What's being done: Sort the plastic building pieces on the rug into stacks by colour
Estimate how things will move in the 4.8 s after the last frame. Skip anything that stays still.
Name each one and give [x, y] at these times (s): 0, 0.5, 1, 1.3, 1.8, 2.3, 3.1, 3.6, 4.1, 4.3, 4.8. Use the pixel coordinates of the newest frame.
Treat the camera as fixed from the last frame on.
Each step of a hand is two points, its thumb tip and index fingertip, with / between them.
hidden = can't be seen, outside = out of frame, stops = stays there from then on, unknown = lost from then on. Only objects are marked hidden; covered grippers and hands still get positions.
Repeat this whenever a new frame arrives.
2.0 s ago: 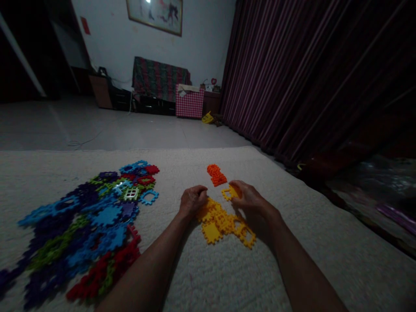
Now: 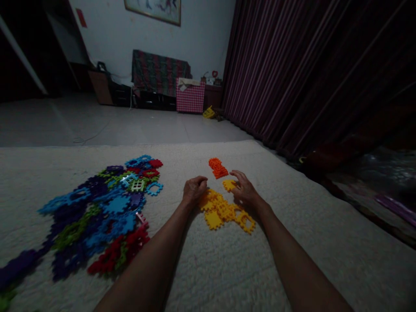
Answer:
yellow ring building piece: hidden hidden hidden hidden hidden hidden [234, 199] [242, 202] [241, 202] [241, 202] [237, 185]
left hand: [204, 183]/[208, 180] [208, 194]/[208, 187] [213, 203]/[211, 191] [207, 201]/[207, 191] [202, 201]/[206, 200] stops
right hand: [233, 189]/[229, 174] [233, 209]/[233, 195] [223, 221]/[221, 204] [220, 217]/[215, 199] [222, 218]/[218, 199] [219, 216]/[218, 198] [230, 205]/[232, 190] [242, 203]/[244, 191] [238, 207]/[244, 195] [237, 207]/[246, 195] [233, 189]/[239, 181]

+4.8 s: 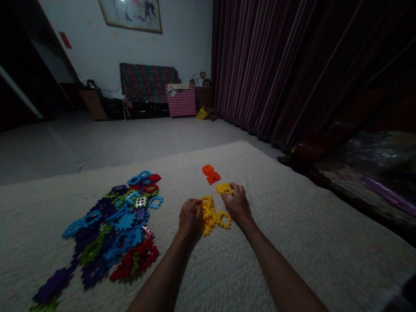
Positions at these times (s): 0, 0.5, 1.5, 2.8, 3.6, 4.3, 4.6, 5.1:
yellow ring building piece: [207, 200] [207, 200] [207, 200] [206, 196] [222, 187] stops
left hand: [199, 206]/[202, 205] [199, 206]/[202, 205] [199, 206]/[202, 202] [199, 207]/[201, 205] [195, 204]/[199, 200] [190, 201]/[193, 197] stops
right hand: [224, 193]/[229, 185] [221, 191]/[226, 183] [213, 198]/[209, 197] [201, 201]/[206, 191] [220, 190]/[223, 185] [219, 192]/[227, 183] [220, 191]/[227, 183] [226, 197]/[228, 191]

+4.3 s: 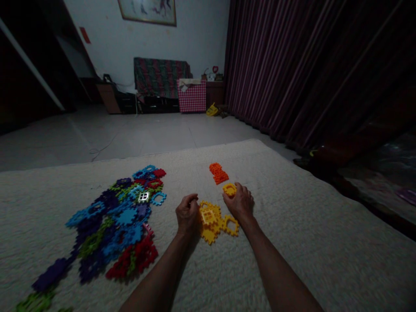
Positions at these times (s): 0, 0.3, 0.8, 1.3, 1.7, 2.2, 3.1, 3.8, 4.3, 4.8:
yellow open-frame building piece: [231, 226] [231, 226] [231, 226] [231, 224] [236, 197] [231, 187] [229, 187] [225, 186] stops
yellow window-grid building piece: [209, 216] [209, 216] [209, 216] [209, 216] [209, 216] [209, 216] [209, 216] [209, 216] [209, 214] [222, 206]
left hand: [194, 201]/[198, 196] [193, 200]/[196, 195] [194, 200]/[198, 195] [194, 201]/[199, 196] [195, 201]/[199, 196] [196, 202]/[200, 197] [195, 201]/[199, 197] [186, 197]/[189, 192] stops
right hand: [226, 193]/[236, 184] [227, 192]/[236, 184] [234, 199]/[237, 193] [235, 232]/[231, 221] [237, 204]/[235, 188] [235, 193]/[232, 178] [227, 192]/[233, 179] [221, 194]/[220, 186] [210, 215]/[204, 207] unknown

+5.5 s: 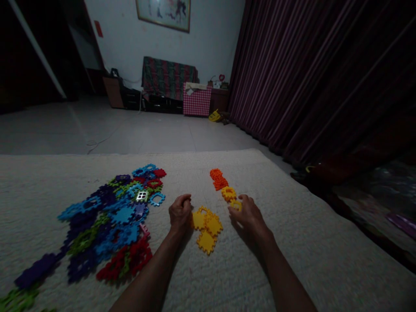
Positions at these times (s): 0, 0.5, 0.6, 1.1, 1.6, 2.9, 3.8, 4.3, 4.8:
yellow window-grid building piece: [235, 205] [233, 197] [232, 197] [231, 196] [231, 197] [231, 197] hidden hidden hidden
solid yellow square building piece: [213, 225] [213, 225] [213, 225] [213, 225] [214, 223] [222, 216] [226, 206] [234, 200] [233, 200]
right hand: [231, 207]/[237, 198] [230, 203]/[236, 191] [230, 202]/[235, 191] [228, 202]/[228, 195] [212, 229]/[212, 218] [221, 218]/[219, 205] [224, 210]/[226, 197] [230, 201]/[239, 190] [229, 201]/[237, 191]

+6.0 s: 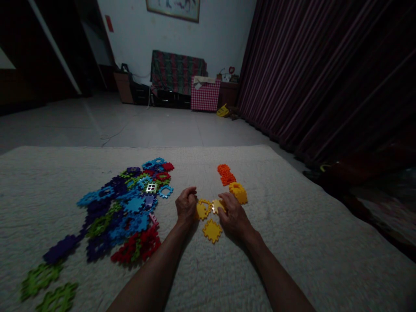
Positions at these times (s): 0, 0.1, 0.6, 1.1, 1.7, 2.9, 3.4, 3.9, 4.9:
solid yellow square building piece: [218, 207] [218, 207] [218, 205] [242, 196] stops
yellow arch-hole building piece: [205, 207] [205, 207] [205, 207] [205, 207] [205, 207] [217, 201] [219, 211] [218, 218] [217, 215]
right hand: [222, 207]/[217, 197] [219, 210]/[217, 198] [216, 209]/[217, 198] [240, 202]/[247, 187] [239, 204]/[246, 188] [220, 206]/[216, 191] [219, 214]/[212, 195] [232, 227]/[213, 208] [221, 220]/[213, 209]

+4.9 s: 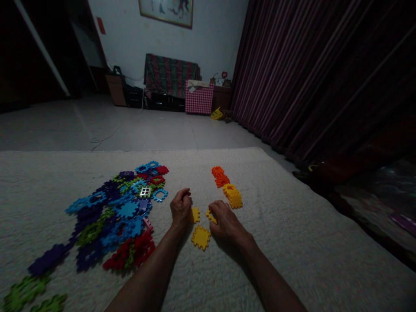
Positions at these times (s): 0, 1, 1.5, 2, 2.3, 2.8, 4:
yellow arch-hole building piece: [212, 217] [237, 202] [236, 202] [235, 203] [239, 205] [239, 205] hidden
solid yellow square building piece: [201, 237] [201, 237] [201, 237] [201, 237] [200, 249] [218, 233] [240, 212]
left hand: [187, 197]/[190, 190] [188, 197]/[190, 191] [187, 197]/[189, 190] [185, 197]/[188, 190] [187, 208]/[193, 201] [190, 212]/[196, 210] [189, 210]/[195, 208]
right hand: [215, 222]/[207, 211] [234, 207]/[240, 192] [232, 205]/[241, 192] [231, 211]/[235, 198] [203, 247]/[201, 229] [220, 221]/[215, 210] [235, 208]/[242, 195]

